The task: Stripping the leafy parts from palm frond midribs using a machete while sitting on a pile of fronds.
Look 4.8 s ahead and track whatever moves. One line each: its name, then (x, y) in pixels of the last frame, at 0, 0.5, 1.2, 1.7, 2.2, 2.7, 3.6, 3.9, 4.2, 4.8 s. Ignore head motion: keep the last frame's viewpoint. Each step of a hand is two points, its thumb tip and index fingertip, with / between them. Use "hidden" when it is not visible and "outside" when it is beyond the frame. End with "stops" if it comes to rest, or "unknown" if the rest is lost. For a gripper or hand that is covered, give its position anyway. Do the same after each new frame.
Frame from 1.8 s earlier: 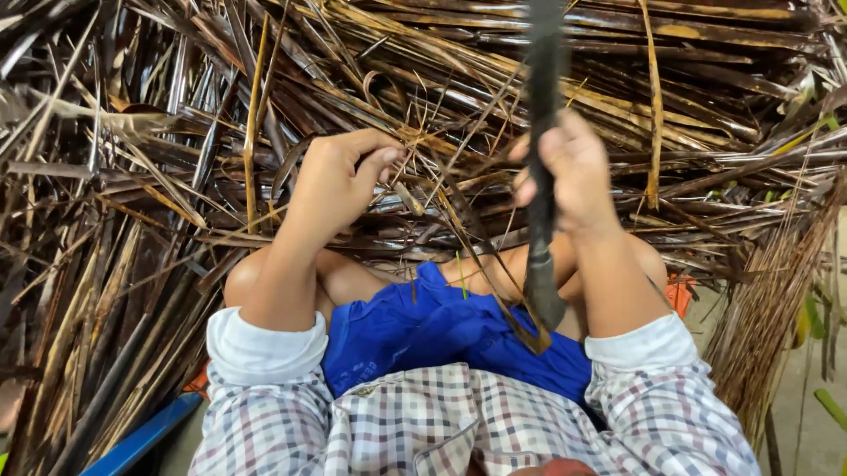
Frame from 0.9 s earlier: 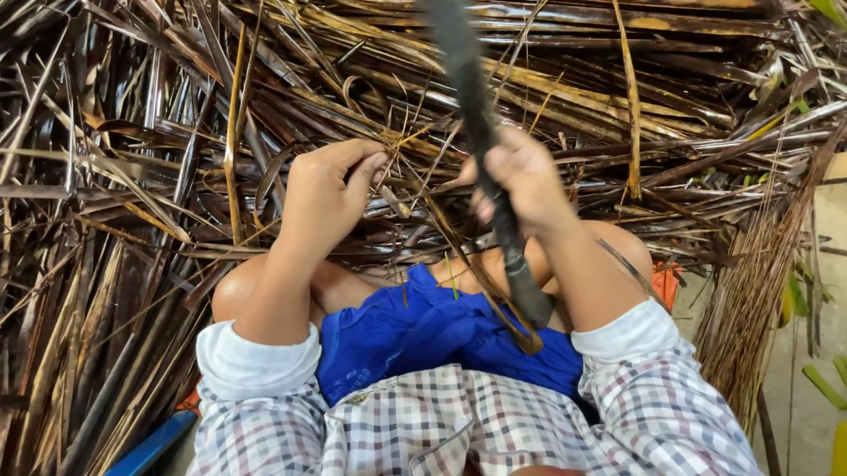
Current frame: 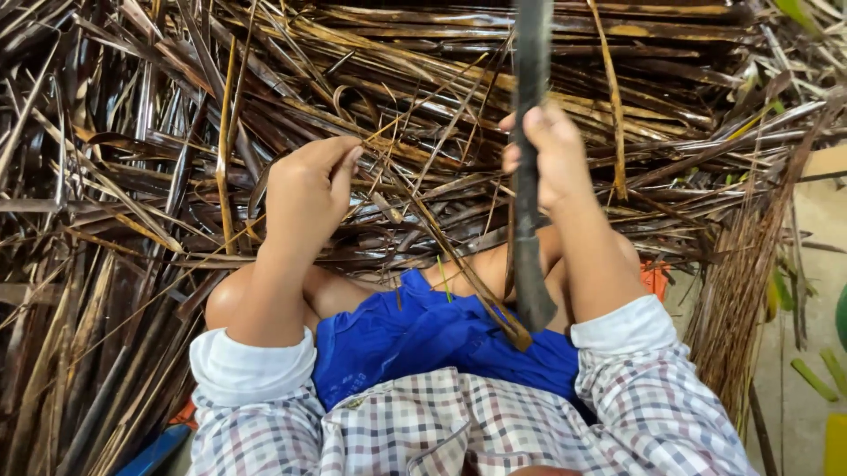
machete: (529, 139) (422, 234) (431, 244) stops
thin palm midrib: (443, 90) (392, 122) (614, 166) (787, 349) hidden hidden hidden hidden hidden hidden
brown palm leaflet with midrib: hidden hidden hidden hidden hidden hidden (579, 37) (609, 105) (452, 71) (288, 82)
left hand: (356, 148)/(361, 144) (353, 156)/(354, 151) (403, 175)/(405, 169) (406, 165)/(408, 166) (411, 168)/(406, 174) (394, 176)/(417, 145) (394, 175)/(406, 145) (449, 188)/(442, 133) (426, 171)/(434, 156) (301, 114)/(326, 97)
right hand: (524, 115)/(519, 113) (416, 221)/(417, 186) (617, 181)/(607, 179) (776, 417)/(774, 409) (744, 423)/(745, 421) (662, 180)/(681, 197) (596, 59)/(597, 55) (704, 14)/(675, 19) (487, 29)/(491, 5) (413, 227)/(427, 217)

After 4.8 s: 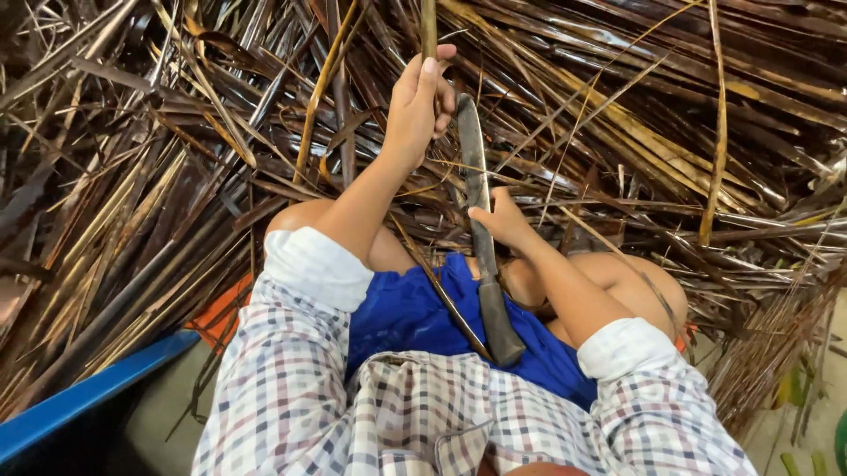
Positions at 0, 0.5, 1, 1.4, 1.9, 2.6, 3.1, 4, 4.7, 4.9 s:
machete: (482, 227) (520, 158) (492, 166) (491, 169) (506, 171) (499, 177) (509, 185) (606, 147) (634, 142) (626, 153)
brown palm leaflet with midrib: (429, 26) (427, 8) (571, 80) (576, 95) (611, 109) (554, 102) (564, 108) (565, 122) (274, 139) (440, 47)
left hand: (431, 61)/(455, 53) (433, 67)/(450, 66) (480, 134)/(489, 143) (481, 152)/(487, 154) (485, 170)/(491, 166) (478, 156)/(490, 152) (495, 151)/(497, 149) (426, 152)/(406, 171) (251, 109)/(251, 102) (408, 114)/(415, 119)
right hand: (472, 209)/(487, 204) (519, 165)/(516, 161) (507, 192)/(494, 181) (506, 192)/(492, 184) (518, 182)/(507, 174) (511, 188)/(514, 141) (517, 182)/(527, 135) (632, 118)/(662, 96) (659, 123)/(678, 106) (656, 125)/(694, 102)

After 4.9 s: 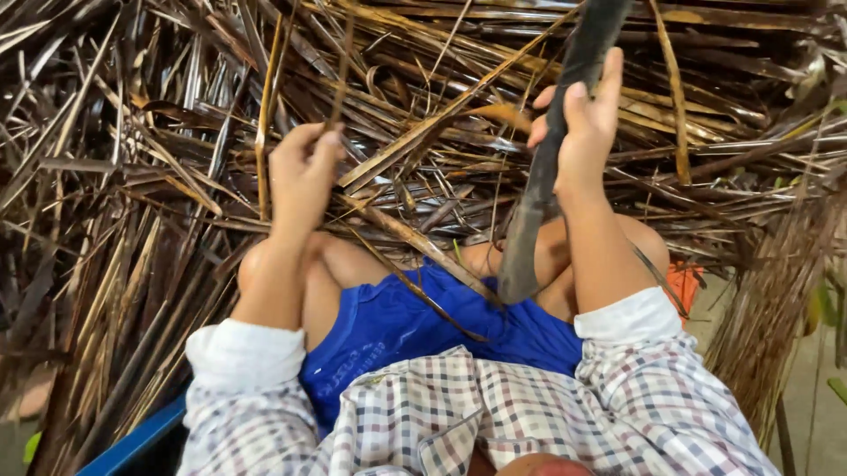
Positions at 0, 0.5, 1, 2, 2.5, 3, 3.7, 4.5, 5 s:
machete: (561, 119) (448, 158) (451, 156) (563, 133) (595, 124) (600, 116) (614, 110) (423, 153) (472, 138)
brown palm leaflet with midrib: (344, 66) (452, 59) (513, 82) (525, 95) (529, 103) (487, 132) (300, 87) (490, 93) (529, 87)
left hand: (332, 138)/(342, 140) (447, 145)/(453, 135) (440, 145)/(450, 136) (432, 157)/(440, 140) (398, 174)/(409, 164) (339, 220)/(347, 210) (288, 200)/(293, 195) (437, 167)/(437, 168) (430, 167)/(435, 171)
right hand: (576, 87)/(616, 51) (464, 181)/(478, 106) (466, 179)/(464, 115) (566, 120)/(588, 54) (606, 97)/(631, 37) (613, 87)/(636, 30) (630, 74)/(664, 23) (454, 200)/(450, 128) (486, 174)/(490, 100)

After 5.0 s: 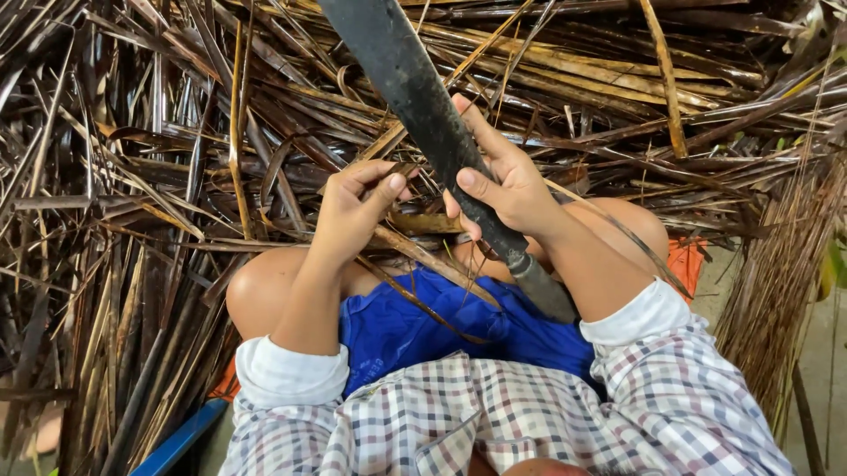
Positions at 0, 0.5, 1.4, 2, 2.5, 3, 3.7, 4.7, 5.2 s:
machete: (439, 139) (515, 131) (562, 118) (581, 120) (417, 146) (473, 151) (418, 157) (403, 157) (540, 123)
brown palm leaflet with midrib: (496, 77) (456, 118) (446, 132) (251, 57) (415, 42) (504, 98) (484, 78) (453, 88) (460, 82)
left hand: (402, 172)/(408, 175) (375, 182)/(385, 188) (324, 191)/(333, 204) (219, 161)/(223, 155) (404, 124)/(393, 124) (444, 175)/(452, 164) (384, 158)/(397, 162) (376, 155)/(388, 160) (361, 153)/(370, 149)
right hand: (458, 176)/(454, 97) (509, 135)/(524, 54) (559, 110)/(590, 28) (577, 93)/(618, 17) (438, 179)/(423, 139) (469, 142)/(462, 111) (439, 189)/(435, 117) (428, 192)/(426, 116) (526, 95)/(542, 25)

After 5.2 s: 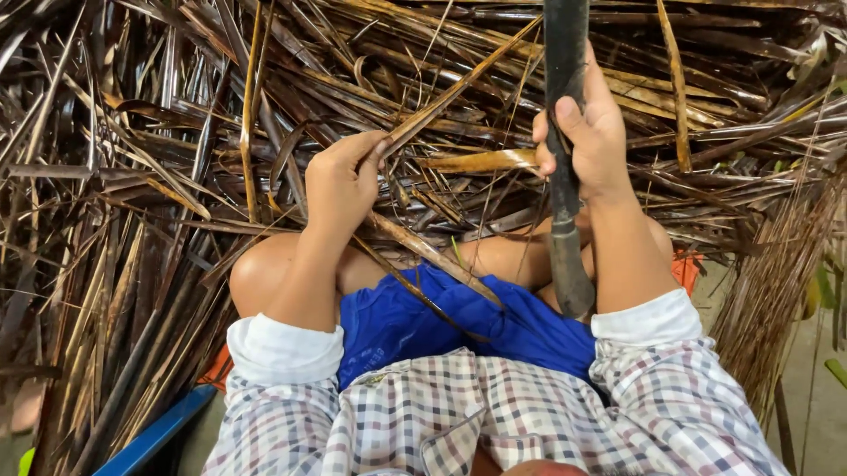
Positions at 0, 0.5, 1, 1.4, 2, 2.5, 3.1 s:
machete: (564, 126) (435, 148) (525, 180) (505, 230) stops
brown palm leaflet with midrib: (476, 82) (474, 84) (454, 103) (439, 124) (423, 142) (434, 178) (812, 273)
left hand: (381, 142)/(390, 140) (387, 147)/(394, 144) (367, 149)/(383, 142) (389, 150)/(391, 145) (403, 161)/(406, 155) (434, 186)/(442, 182) (427, 165)/(426, 174)
right hand: (552, 97)/(572, 30) (450, 179)/(456, 107) (516, 159)/(554, 110) (460, 297)/(461, 309) (517, 463)/(489, 433) (455, 250)/(452, 210) (793, 352)/(792, 337)

